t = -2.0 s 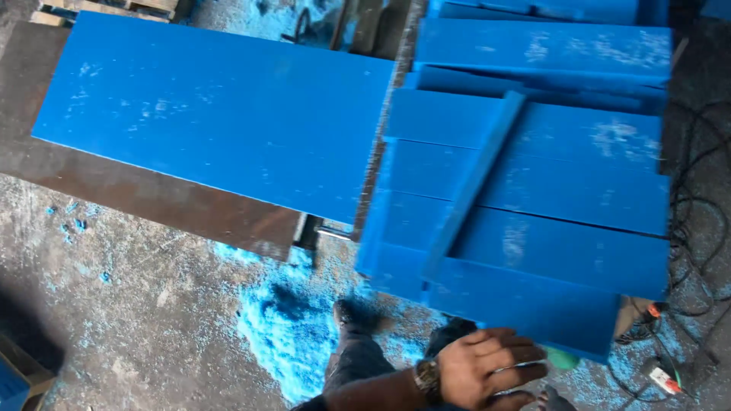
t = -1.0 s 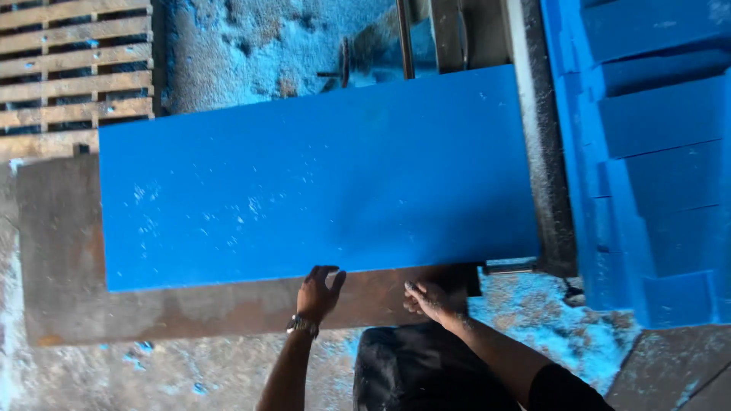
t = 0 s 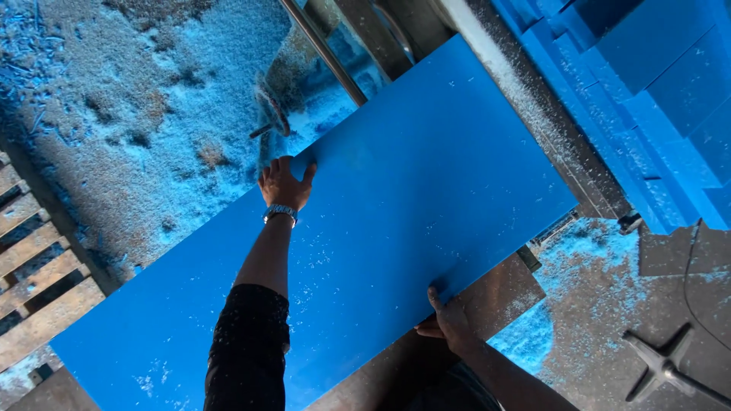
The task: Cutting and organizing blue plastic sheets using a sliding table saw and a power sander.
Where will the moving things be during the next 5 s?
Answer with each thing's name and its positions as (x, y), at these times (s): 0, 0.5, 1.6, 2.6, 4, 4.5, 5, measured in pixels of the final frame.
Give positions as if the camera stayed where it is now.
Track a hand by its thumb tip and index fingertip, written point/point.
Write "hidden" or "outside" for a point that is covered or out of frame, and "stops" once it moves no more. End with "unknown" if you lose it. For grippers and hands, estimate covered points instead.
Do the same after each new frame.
large blue plastic sheet: (320, 234) (308, 229) (312, 265) (339, 215) (344, 254) (328, 249) (304, 251)
left hand: (314, 167)/(289, 158) (311, 168)/(287, 161) (377, 324)/(349, 296) (209, 304)/(189, 302) (250, 242)/(219, 227) outside (107, 383)/(89, 405)
right hand: (430, 288)/(435, 293) (424, 290)/(421, 301) (651, 257)/(661, 261) (407, 284)/(407, 297) (407, 330)/(409, 343) (464, 275)/(453, 283) (446, 255)/(441, 261)

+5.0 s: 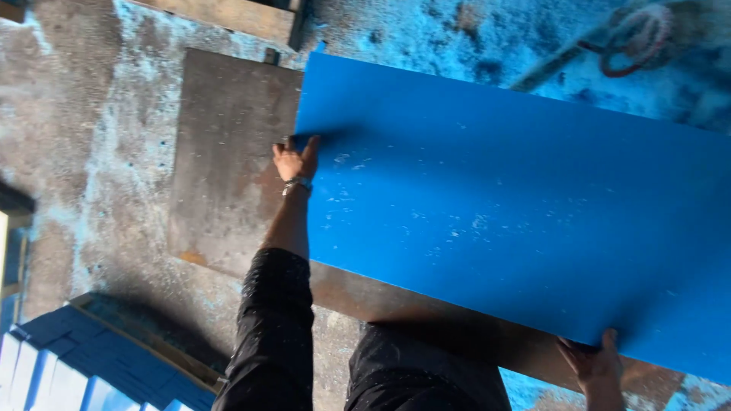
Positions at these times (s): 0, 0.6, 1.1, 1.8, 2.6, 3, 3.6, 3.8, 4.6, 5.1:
large blue plastic sheet: (548, 211) (484, 258) (575, 229) (575, 229) (575, 229) (569, 251) (568, 245) (568, 244) stops
rusty metal sliding saw table: (394, 308) (394, 308) (394, 308) (394, 308) (394, 308) (394, 308) (413, 335) (414, 333) (417, 326) (420, 329)
left hand: (313, 139)/(286, 138) (285, 181)/(276, 175) (460, 273)/(461, 244) (600, 354)/(620, 318) (601, 374)/(607, 321) (588, 385)/(607, 325) (589, 377)/(600, 317) (590, 376)/(601, 316) (586, 369)/(605, 309) (589, 371)/(608, 310)
right hand: (613, 328)/(589, 324) (572, 387)/(551, 389) outside outside outside outside outside outside outside outside

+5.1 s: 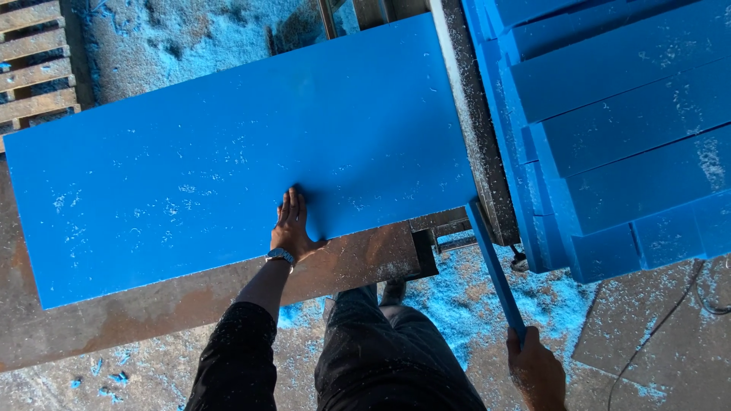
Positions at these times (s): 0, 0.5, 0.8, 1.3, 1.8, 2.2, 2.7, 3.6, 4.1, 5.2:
large blue plastic sheet: (242, 163) (245, 154) (251, 154) (249, 143) (240, 98) (245, 78) (247, 59) (231, 46) (227, 25) outside
blue plastic push stick: (496, 271) (499, 270) (498, 267) (498, 253) (479, 199) (472, 173) (480, 140) (472, 109) (472, 49) outside
narrow blue plastic panel: hidden hidden hidden hidden hidden hidden hidden (409, 2) outside outside
rusty metal sliding saw table: (183, 300) (180, 299) (184, 298) (181, 289) (168, 244) (164, 226) (164, 200) (155, 183) (157, 157) (138, 81)
left hand: (328, 245)/(299, 194) (329, 242)/(300, 192) (328, 239)/(297, 191) (328, 228)/(297, 178) (314, 187)/(283, 134) (312, 169)/(279, 119) (318, 147)/(286, 97) (310, 127)/(278, 76) (305, 109)/(284, 56) (293, 45)/(277, 1)
right hand: (511, 335)/(524, 340) (509, 335)/(523, 341) (507, 330)/(519, 335) (507, 316)/(519, 323) (489, 264)/(502, 272) (483, 241)/(494, 251) (489, 214)/(503, 223) (486, 180)/(499, 191) (486, 124)/(502, 136) (322, 2)/outside

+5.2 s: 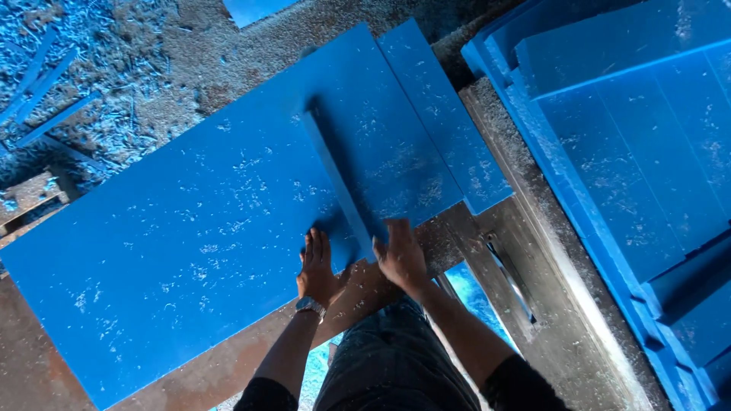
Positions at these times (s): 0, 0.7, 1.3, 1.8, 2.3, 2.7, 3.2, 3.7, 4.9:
large blue plastic sheet: (240, 211) (236, 215) (266, 225) (266, 225) (266, 225) (266, 225) (312, 217) (299, 210) (327, 195)
narrow blue plastic panel: (445, 116) (445, 116) (472, 61) (165, 294) (157, 371) (110, 364) outside stops
rusty metal sliding saw table: (211, 374) (236, 374) (276, 364) (276, 364) (276, 364) (276, 364) (276, 364) (324, 338) (325, 347)
left hand: (352, 268)/(322, 233) (357, 278)/(327, 241) (375, 269)/(346, 235) (309, 324)/(258, 289) (189, 393)/(142, 409) (140, 382)/(93, 409) (232, 255)/(220, 244) (314, 127)/(285, 99) (340, 196)/(314, 171)
right hand: (379, 235)/(391, 217) (402, 82)/(409, 37) (443, 4)/(453, 9) (130, 182)/(160, 154) (228, 334)/(233, 313) (329, 309)/(305, 283) (383, 288)/(388, 292) (388, 259)/(381, 277) (396, 265)/(397, 281)

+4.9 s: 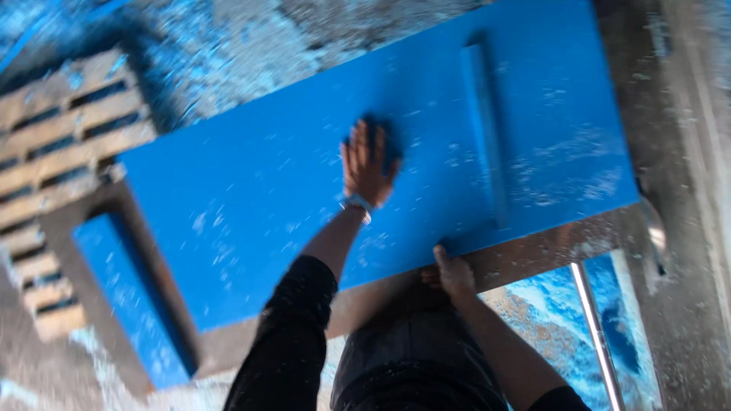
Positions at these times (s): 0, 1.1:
large blue plastic sheet: (383, 160) (351, 255)
rusty metal sliding saw table: (348, 311) (294, 406)
left hand: (398, 162)/(377, 131) (383, 331)/(353, 304)
right hand: (435, 249)/(431, 266) (529, 301)/(520, 306)

